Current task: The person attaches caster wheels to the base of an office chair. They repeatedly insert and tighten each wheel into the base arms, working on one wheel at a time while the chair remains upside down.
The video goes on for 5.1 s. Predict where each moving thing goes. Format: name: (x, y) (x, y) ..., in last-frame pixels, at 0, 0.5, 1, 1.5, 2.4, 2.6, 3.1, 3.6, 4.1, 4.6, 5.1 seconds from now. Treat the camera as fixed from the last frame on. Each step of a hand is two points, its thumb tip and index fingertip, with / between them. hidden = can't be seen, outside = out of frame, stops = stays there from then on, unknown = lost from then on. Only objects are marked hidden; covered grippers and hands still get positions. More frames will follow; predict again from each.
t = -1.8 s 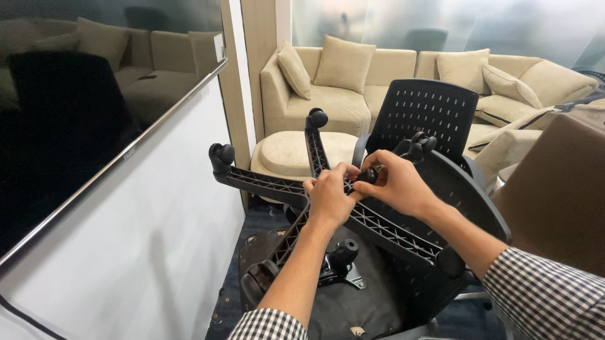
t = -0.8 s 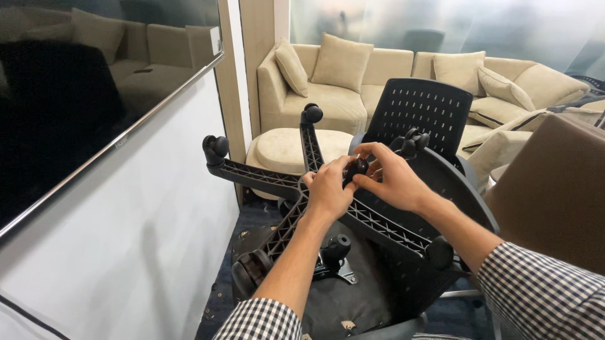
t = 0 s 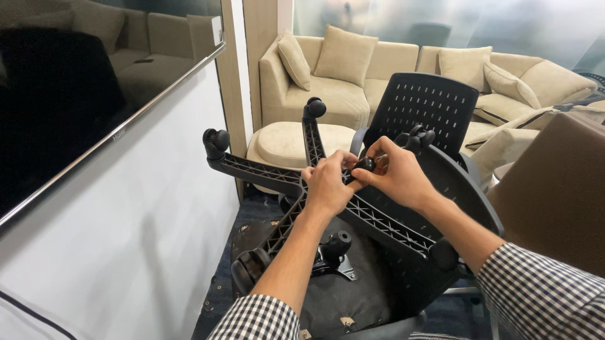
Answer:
black-handled screwdriver: (361, 167) (362, 166) (358, 168) (361, 167) (360, 161) (364, 161) (377, 148) (362, 162) (363, 160) (363, 160) (369, 157)
left hand: (365, 182)/(354, 163) (359, 181)/(358, 162) (366, 192)/(356, 167) (359, 182)/(356, 158) (356, 171)/(352, 139) (346, 186)/(324, 156) (325, 202)/(310, 170) (360, 186)/(351, 161) (365, 172)/(357, 147) (369, 177)/(363, 151) (368, 171)/(363, 143)
right hand: (355, 174)/(372, 159) (358, 175)/(373, 159) (353, 174)/(370, 159) (352, 176)/(364, 158) (358, 173)/(358, 151) (363, 167)/(368, 148) (382, 143)/(390, 126) (363, 166)/(367, 148) (362, 168)/(367, 146) (361, 165)/(374, 149) (362, 164)/(375, 148)

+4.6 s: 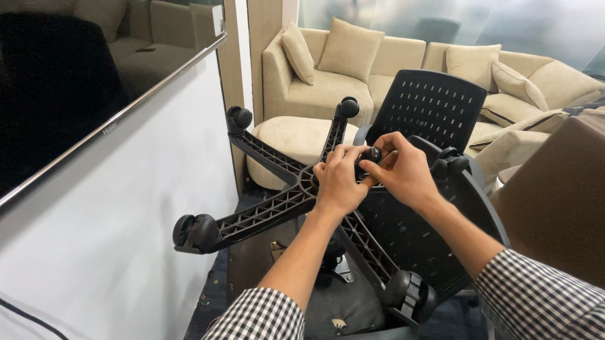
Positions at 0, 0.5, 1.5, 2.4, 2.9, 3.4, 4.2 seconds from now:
left hand: (372, 178)/(367, 151) (370, 172)/(367, 143) (372, 177)/(371, 154) (368, 170)/(369, 148) (367, 170)/(367, 150) (371, 177)/(370, 151) (363, 169)/(363, 151)

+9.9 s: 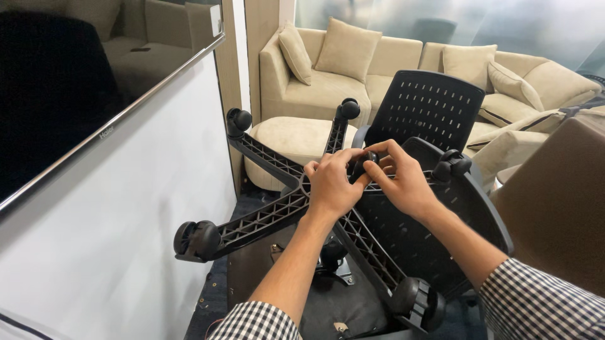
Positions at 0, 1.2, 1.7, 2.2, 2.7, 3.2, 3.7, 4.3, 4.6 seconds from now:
black-handled screwdriver: (363, 163) (361, 163) (358, 162) (354, 157) (348, 157) (355, 160) (371, 163) stops
left hand: (370, 176)/(363, 155) (369, 176)/(355, 152) (359, 173)/(354, 152) (354, 172)/(348, 152) (351, 173)/(346, 146) (363, 174)/(350, 147) (369, 178)/(369, 154) (371, 170)/(368, 147) (372, 173)/(373, 149)
right hand: (365, 165)/(370, 151) (360, 170)/(365, 152) (357, 170)/(369, 146) (361, 164)/(367, 145) (350, 169)/(354, 144) (355, 170)/(362, 149) (366, 171)/(381, 154) (371, 169)/(375, 150) (372, 173)/(377, 150)

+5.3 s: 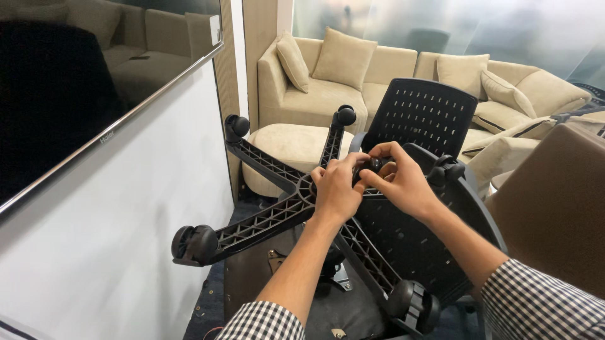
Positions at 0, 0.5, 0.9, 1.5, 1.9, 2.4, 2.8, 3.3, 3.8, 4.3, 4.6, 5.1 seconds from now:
black-handled screwdriver: (366, 169) (362, 165) (362, 166) (369, 166) (385, 152) (368, 162) (363, 165) (360, 157) (353, 157) (370, 152) (374, 155) (375, 150)
black five-arm chair base with casters: (316, 189) (316, 189) (316, 189) (319, 189) (318, 191) (322, 189) (320, 190) (323, 178) stops
left hand: (367, 181)/(368, 157) (362, 175)/(361, 153) (361, 179)/(361, 157) (367, 215)/(324, 180) (354, 233)/(318, 181) (341, 211)/(325, 169) (368, 181)/(359, 160) (365, 171)/(357, 148) (360, 171)/(353, 147) (367, 165)/(364, 149) (373, 176)/(366, 155) (371, 165)/(368, 147)
right hand: (363, 175)/(372, 156) (364, 169)/(371, 150) (360, 174)/(372, 156) (367, 164)/(385, 150) (400, 133)/(420, 121) (370, 161)/(377, 140) (356, 164)/(367, 151) (360, 162)/(360, 145) (358, 167)/(356, 146) (371, 163)/(367, 144) (373, 157)/(376, 142) (373, 157)/(371, 137)

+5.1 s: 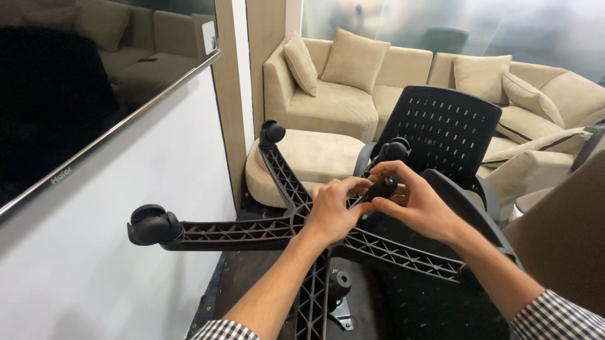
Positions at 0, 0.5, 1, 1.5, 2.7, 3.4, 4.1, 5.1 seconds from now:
black-handled screwdriver: (378, 191) (376, 190) (369, 197) (371, 195) (369, 187) (367, 185) (366, 187) (361, 187)
left hand: (373, 207)/(371, 184) (370, 203)/(371, 182) (372, 218)/(365, 189) (374, 212)/(367, 182) (369, 198)/(364, 167) (366, 201)/(361, 174) (359, 202)/(358, 170) (363, 213)/(355, 183)
right hand: (375, 202)/(374, 175) (377, 204)/(377, 179) (367, 202)/(375, 186) (370, 200)/(377, 182) (372, 196)/(373, 172) (366, 196)/(373, 164) (359, 202)/(371, 159) (363, 195)/(368, 168)

